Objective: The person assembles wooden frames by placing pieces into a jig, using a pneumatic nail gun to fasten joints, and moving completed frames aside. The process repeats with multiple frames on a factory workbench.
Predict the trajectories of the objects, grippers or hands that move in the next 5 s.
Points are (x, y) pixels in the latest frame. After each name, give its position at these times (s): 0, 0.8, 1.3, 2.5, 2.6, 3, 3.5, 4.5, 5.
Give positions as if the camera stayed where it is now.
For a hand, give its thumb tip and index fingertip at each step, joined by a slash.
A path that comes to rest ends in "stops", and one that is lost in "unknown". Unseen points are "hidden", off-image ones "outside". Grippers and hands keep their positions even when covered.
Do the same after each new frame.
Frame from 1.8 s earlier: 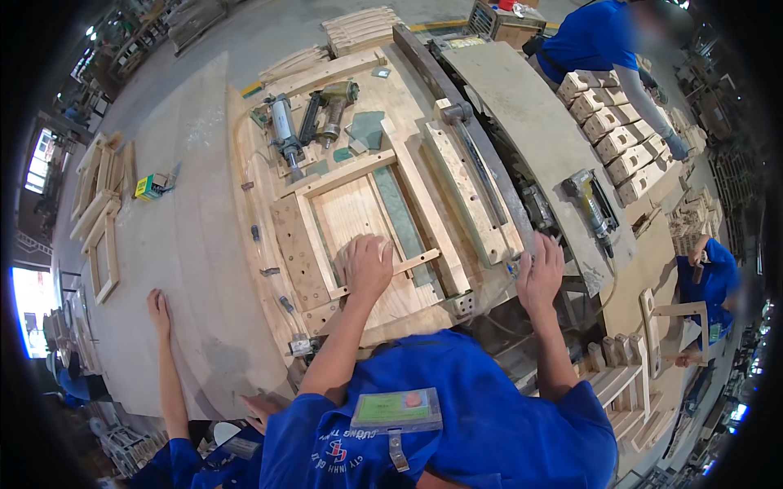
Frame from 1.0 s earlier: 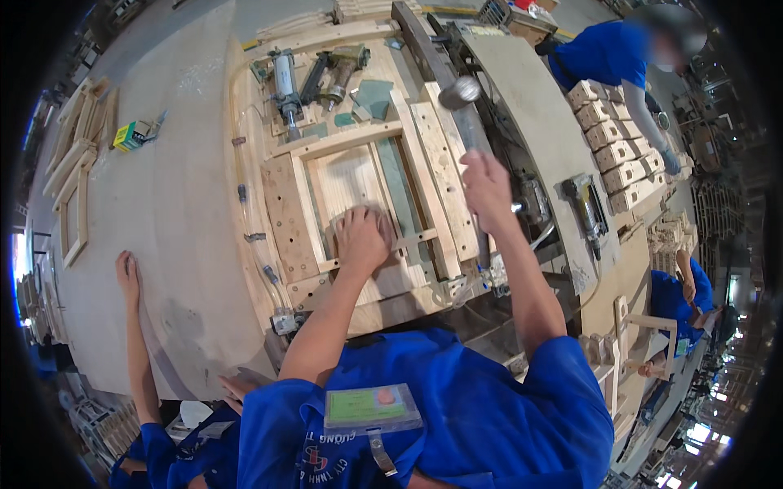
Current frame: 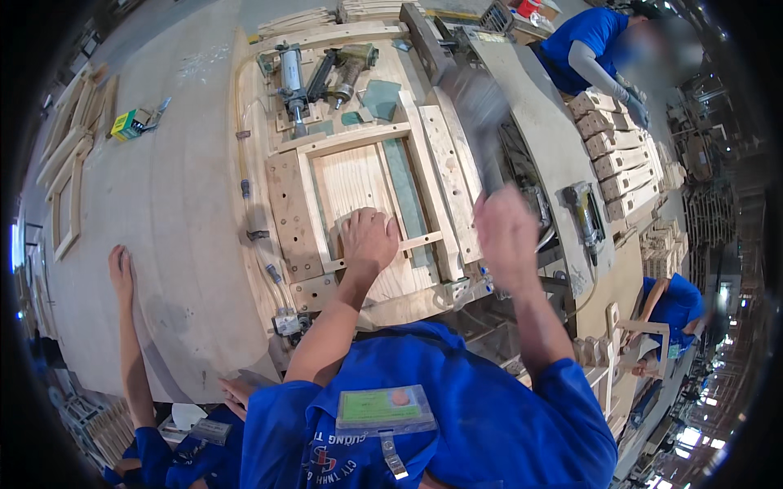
metal hammer: (488, 159) (462, 136) stops
pneumatic nail gun with hose: (585, 214) (585, 214) (584, 217) (470, 248) (473, 234) (439, 131) (394, 128) (368, 214) (351, 245)
left hand: (392, 222)/(384, 219) (390, 223)/(382, 217) (386, 227)/(381, 220) (463, 266)/(456, 287) (462, 258)/(453, 277) (437, 167)/(434, 174) (411, 155)/(411, 161) (398, 224)/(410, 224) (388, 242)/(399, 243)
right hand: (492, 199)/(480, 212) (461, 145)/(471, 153) (571, 219)/(588, 200) (461, 254)/(461, 244) (462, 238)/(461, 226) (426, 129)/(431, 124) (387, 139)/(392, 129) (369, 230)/(352, 213) (357, 259)/(339, 243)

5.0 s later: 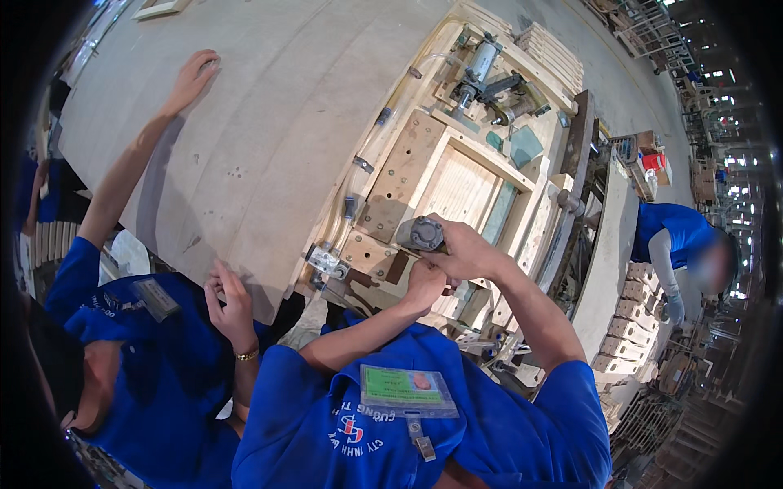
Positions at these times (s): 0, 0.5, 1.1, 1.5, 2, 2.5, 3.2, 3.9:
pneumatic nail gun with hose: (428, 240) (536, 297) (575, 354) (575, 361) stops
wooden frame: (465, 208) (465, 208) (465, 208) (462, 212) (473, 213) (531, 95) hidden hidden
wooden frame: hidden hidden hidden hidden hidden hidden outside (478, 483)
left hand: (449, 259)/(456, 266) (458, 274)/(456, 268) (398, 270)/(392, 256) (442, 270)/(444, 256) (458, 272)/(460, 256) (491, 177)/(469, 142) outside (486, 127)/(501, 102)
right hand: (427, 256)/(421, 231) (524, 307)/(526, 289) (572, 354)/(594, 345) (490, 364)/(488, 358) (501, 358)/(501, 351) (520, 353)/(520, 348) (495, 357)/(499, 350) (488, 470)/(482, 471)

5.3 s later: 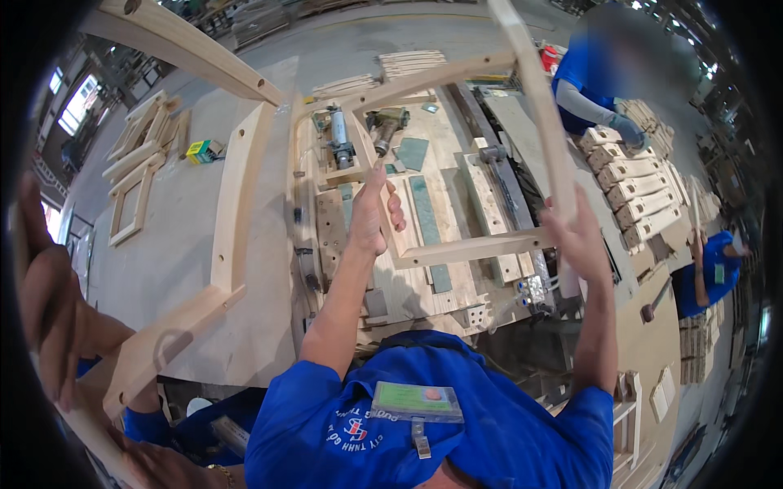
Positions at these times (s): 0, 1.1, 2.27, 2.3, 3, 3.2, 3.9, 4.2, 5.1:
metal hammer: (504, 189) (504, 189) (504, 189) (504, 189) (483, 182) (479, 185) (473, 286) (491, 141) (452, 152)
wooden frame: (462, 159) (403, 224) (408, 228) (406, 228) (408, 224) (401, 230) (405, 231) (402, 231) (409, 226)
left hand: (375, 164)/(388, 186) (410, 283)/(402, 272) (424, 252)/(421, 250) (426, 253)/(423, 251) (422, 250)/(419, 252) stops
right hand: (546, 214)/(559, 179) (453, 257)/(464, 229) (551, 278)/(564, 261) (547, 274)/(560, 255) (479, 194)/(487, 193) (481, 196)/(476, 208) (470, 304)/(474, 305) (490, 175)/(486, 196) (450, 164)/(460, 177)

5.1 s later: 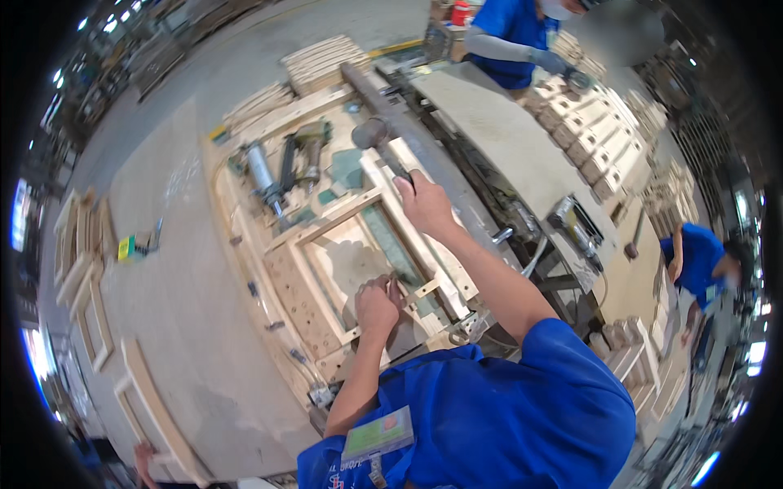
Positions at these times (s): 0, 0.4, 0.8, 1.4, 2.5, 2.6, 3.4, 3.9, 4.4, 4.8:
metal hammer: (394, 165) (445, 182) stops
pneumatic nail gun with hose: (576, 229) (576, 229) (577, 225) (548, 258) (421, 199) (413, 190) (318, 218) (315, 226) (365, 311) (370, 315)
left hand: (394, 281)/(388, 280) (397, 278)/(392, 279) (393, 282)/(389, 285) (451, 309)/(449, 309) (423, 229)/(424, 239) (415, 218)/(415, 227) (342, 220)/(347, 221) (340, 227)/(345, 225) (395, 307)/(407, 306) (398, 307)/(401, 299)
right hand: (396, 179)/(410, 188) (447, 201)/(454, 188) (561, 225)/(572, 197) (536, 255)/(539, 256) (407, 203)/(414, 198) (395, 189)/(403, 183) (319, 233)/(304, 213) (315, 240)/(300, 221) (369, 327)/(349, 315) (381, 326)/(356, 316)

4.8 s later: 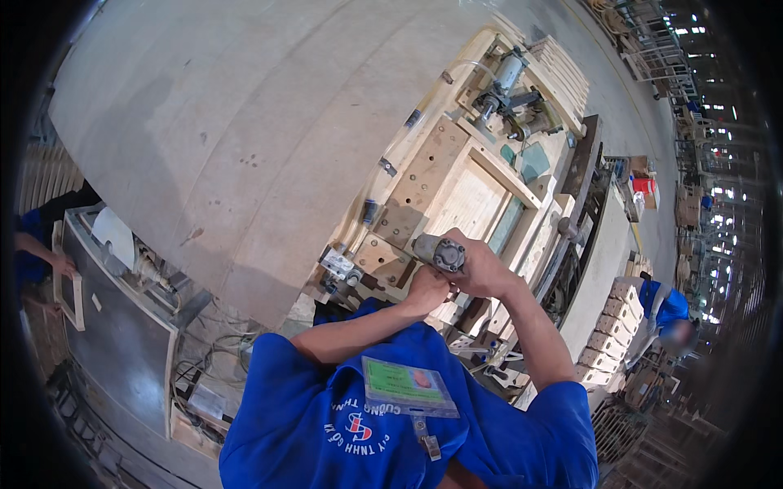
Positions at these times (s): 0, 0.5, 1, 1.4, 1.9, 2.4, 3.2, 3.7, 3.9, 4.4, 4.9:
pneumatic nail gun with hose: (443, 258) (564, 318) (577, 345) (572, 342) stops
wooden frame: (477, 220) (477, 220) (477, 220) (466, 221) (473, 220) (469, 216) (559, 147) (173, 93) (175, 148) (144, 161) (91, 48)
left hand: (452, 275)/(457, 273) (376, 259)/(374, 252) (449, 288)/(452, 268) (440, 278)/(442, 262) (442, 277)/(444, 264) (443, 277)/(446, 265) (511, 245)/(516, 231) (234, 129)/(221, 112) (169, 169)/(172, 159) (255, 218)/(229, 197) (145, 144)/(118, 120)
right hand: (445, 278)/(441, 247) (555, 320)/(557, 315) (577, 340)/(595, 330) (485, 361)/(481, 360) (510, 329)/(516, 317) (490, 261)/(498, 258) (588, 267)/(601, 228) (327, 267)/(310, 228) (331, 282)/(308, 248) (452, 279)/(470, 242) (446, 307)/(467, 277)

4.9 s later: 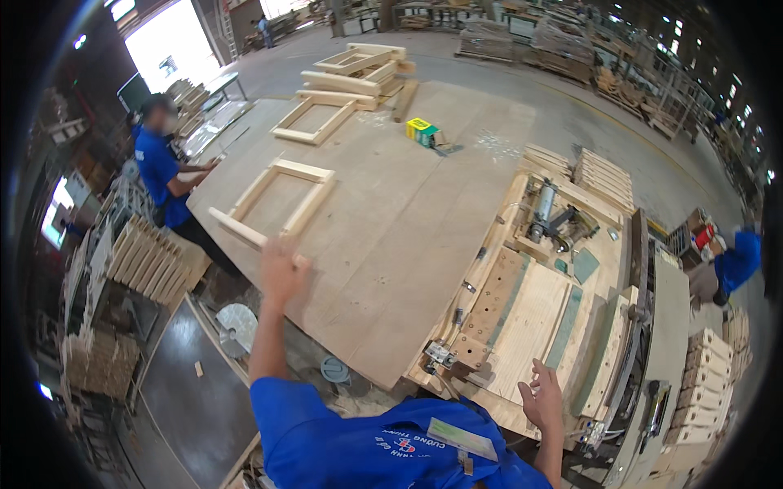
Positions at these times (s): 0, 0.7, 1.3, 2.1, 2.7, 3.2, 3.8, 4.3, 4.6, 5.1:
metal hammer: (630, 348) (630, 348) (630, 348) (630, 348) (630, 348) (630, 348) (630, 348) (630, 348) (630, 348) (619, 334)
wooden frame: hidden outside outside (693, 451) (575, 328) (554, 322) (564, 321) (562, 321) (558, 323) (551, 322)
left hand: (307, 257)/(289, 235) (477, 285)/(474, 271) (567, 342)/(568, 334) (640, 363)/(633, 356) (543, 372)/(549, 347) (515, 369)/(513, 357) (494, 352)/(499, 341) (540, 354)/(539, 347) (541, 352)/(535, 347) (538, 351)/(532, 346)
right hand: (522, 387)/(537, 360) (537, 460)/(556, 450) outside unknown

